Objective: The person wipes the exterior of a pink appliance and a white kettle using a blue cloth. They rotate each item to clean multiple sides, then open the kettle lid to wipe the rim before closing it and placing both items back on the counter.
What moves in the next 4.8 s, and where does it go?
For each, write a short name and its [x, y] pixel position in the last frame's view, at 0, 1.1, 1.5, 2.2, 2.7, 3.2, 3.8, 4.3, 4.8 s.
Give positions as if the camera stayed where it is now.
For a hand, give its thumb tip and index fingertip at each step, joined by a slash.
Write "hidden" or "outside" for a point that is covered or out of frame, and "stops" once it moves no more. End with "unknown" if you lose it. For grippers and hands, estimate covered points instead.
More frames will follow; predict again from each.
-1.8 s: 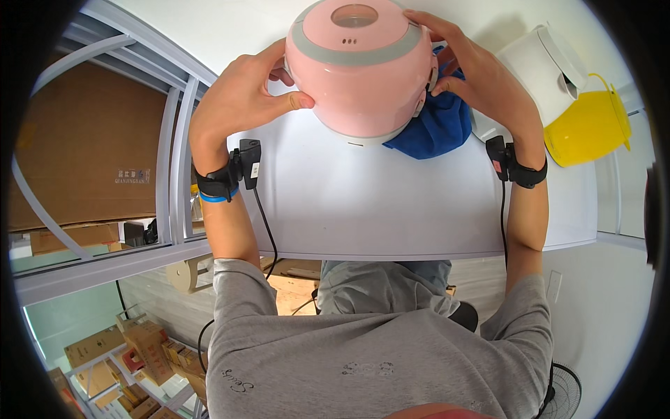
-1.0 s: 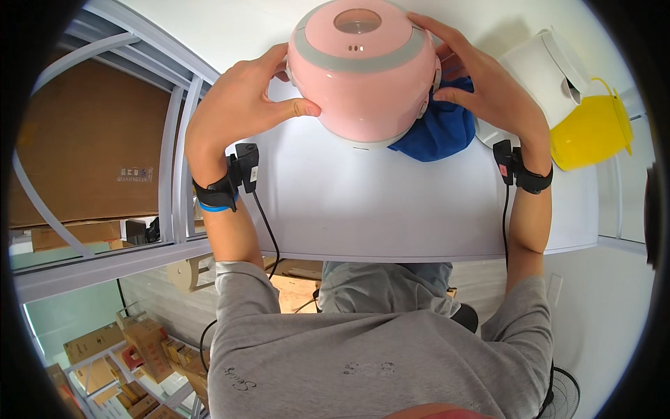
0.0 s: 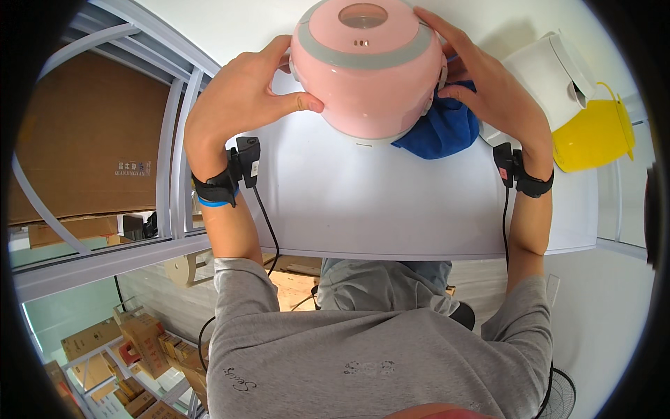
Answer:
left hand: [325, 111]/[301, 56] [333, 114]/[297, 56] [337, 118]/[300, 58] [334, 119]/[314, 6] [329, 121]/[308, 6] [321, 108]/[306, 13] [325, 121]/[312, 17] [334, 119]/[317, 20] [336, 115]/[318, 22]
right hand: [445, 96]/[420, 17] [441, 91]/[424, 14] [437, 104]/[425, 15] [410, 122]/[433, 18] [410, 124]/[421, 13] [450, 97]/[424, 19] [449, 95]/[423, 20] [447, 86]/[427, 11] [446, 81]/[427, 9]

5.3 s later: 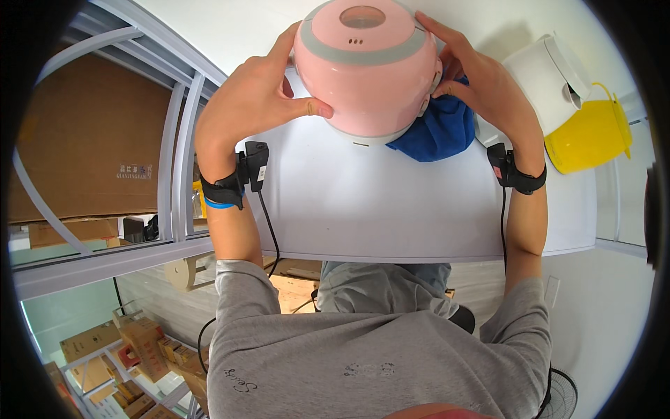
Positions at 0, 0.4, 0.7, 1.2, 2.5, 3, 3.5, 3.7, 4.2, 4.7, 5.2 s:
blue cloth: [443, 127] [443, 127] [443, 127] [443, 127] [430, 124] [436, 121] [465, 43] [453, 51] [447, 83] [429, 69] [426, 105]
left hand: [336, 121]/[312, 29] [342, 110]/[308, 30] [342, 107]/[309, 29] [343, 105]/[309, 28] [333, 102]/[308, 15] [348, 106]/[338, 17] [354, 109]/[342, 19] [354, 107]/[341, 20] [354, 107]/[340, 18] [366, 101]/[353, 18] [347, 98]/[352, 23]
right hand: [444, 92]/[418, 22] [438, 97]/[418, 22] [433, 100]/[417, 21] [437, 92]/[419, 20] [439, 139]/[425, 86] [441, 102]/[416, 78] [443, 76]/outside [440, 54]/[436, 4] [436, 44]/[437, 20] [415, 96]/[407, 39] [426, 116]/[422, 71]

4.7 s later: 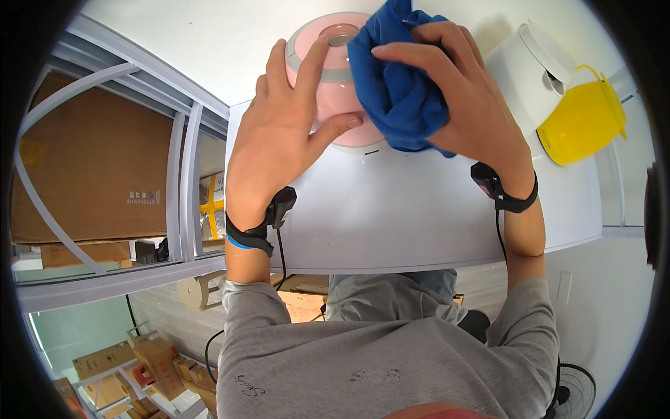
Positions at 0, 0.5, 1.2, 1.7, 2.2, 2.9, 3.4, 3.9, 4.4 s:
pink and white electric cooker: [343, 86] [340, 79] [337, 81] [334, 77] [331, 80] [340, 78] [346, 78] [341, 81] [340, 84]
blue cloth: [400, 84] [415, 115] [391, 91] [402, 139] [387, 80] [416, 150] [410, 83] [419, 102] [419, 110]
left hand: [352, 120]/[329, 41] [334, 119]/[329, 46] [338, 107]/[322, 49] [319, 113]/[325, 51] [342, 114]/[334, 52] [331, 116]/[338, 52] [360, 107]/[353, 48] [325, 113]/[336, 60] [330, 124]/[341, 64]
right hand: [397, 109]/[378, 56] [417, 126]/[409, 81] [389, 114]/[370, 57] [407, 133]/[409, 85] [398, 92]/[381, 34] [420, 126]/[426, 101] [407, 86]/[400, 24] [405, 122]/[423, 87] [403, 101]/[403, 42]

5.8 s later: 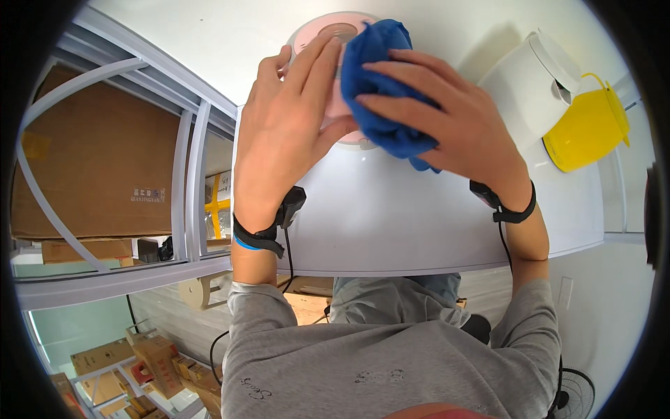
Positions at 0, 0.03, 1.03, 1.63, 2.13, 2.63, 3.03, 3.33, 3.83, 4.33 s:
pink and white electric cooker: [341, 81] [337, 82] [336, 86] [353, 71] [357, 72] [359, 73] [378, 77] [356, 81] [332, 78] [332, 81]
blue cloth: [385, 90] [382, 92] [410, 90] [418, 108] [438, 66] [429, 93] [452, 90] [432, 92] [418, 96] [411, 85]
left hand: [342, 122]/[342, 49] [342, 121]/[341, 49] [325, 121]/[341, 59] [342, 99]/[338, 31] [363, 104]/[332, 46] [363, 107]/[341, 52] [377, 120]/[358, 50] [384, 131]/[377, 63] [331, 72]/[297, 27] [338, 127]/[283, 38]
right hand: [403, 123]/[380, 94] [397, 130]/[369, 104] [414, 102]/[403, 86] [423, 93]/[409, 46] [433, 62]/[453, 4] [419, 75]/[434, 24] [437, 109]/[438, 32] [421, 117]/[414, 31] [418, 102]/[416, 31] [403, 109]/[404, 24]

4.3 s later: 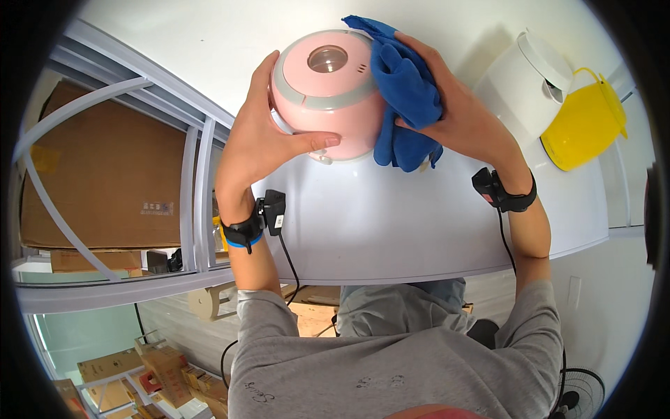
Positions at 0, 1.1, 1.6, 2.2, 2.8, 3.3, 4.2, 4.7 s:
pink and white electric cooker: [330, 96] [302, 144] [300, 144] [299, 142] [303, 143] [303, 135] [295, 142] [303, 142]
blue cloth: [405, 96] [387, 159] [386, 150] [382, 167] [388, 135] [382, 198] [372, 129] [392, 117]
left hand: [337, 141]/[282, 56] [343, 185]/[333, 97] [337, 185]/[337, 99] [339, 183]/[335, 98] [334, 188]/[343, 102] [342, 173]/[338, 91] [350, 171]/[344, 101] [346, 180]/[346, 97]
right hand: [399, 120]/[394, 37] [393, 167]/[367, 120] [391, 159]/[372, 117] [404, 164]/[369, 124] [410, 170]/[395, 129] [414, 203]/[383, 178] [404, 150]/[363, 147] [413, 132]/[386, 101]

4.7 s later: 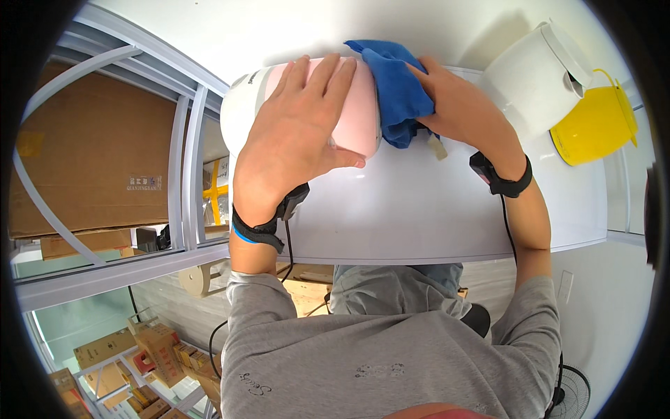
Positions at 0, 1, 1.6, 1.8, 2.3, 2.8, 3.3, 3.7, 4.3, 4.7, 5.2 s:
pink and white electric cooker: [301, 110] [302, 107] [306, 104] [308, 103] [311, 100] [313, 106] [327, 116] [347, 118] [351, 130] [370, 149] [441, 146]
blue cloth: [399, 90] [404, 74] [433, 89] [433, 89] [433, 89] [433, 89] [433, 89] [433, 89] [433, 89] [433, 89] hidden
left hand: [347, 153]/[353, 63] [358, 142]/[353, 56] [358, 143]/[357, 55] [361, 142]/[355, 54] [354, 147]/[345, 49] [288, 117]/[233, 73] [310, 151]/[247, 88] [302, 161]/[257, 97] [319, 176]/[276, 92] [331, 207]/[308, 99] [379, 220]/[356, 100]
right hand: [420, 108]/[393, 72] [434, 95]/[389, 53] [403, 136]/[377, 64] [388, 144]/[365, 64] [379, 137]/[373, 68] [403, 122]/[393, 107] [377, 166]/[359, 66] [419, 165]/[399, 61] [445, 165]/[427, 85] [446, 190]/[440, 97] [473, 234]/[498, 94]

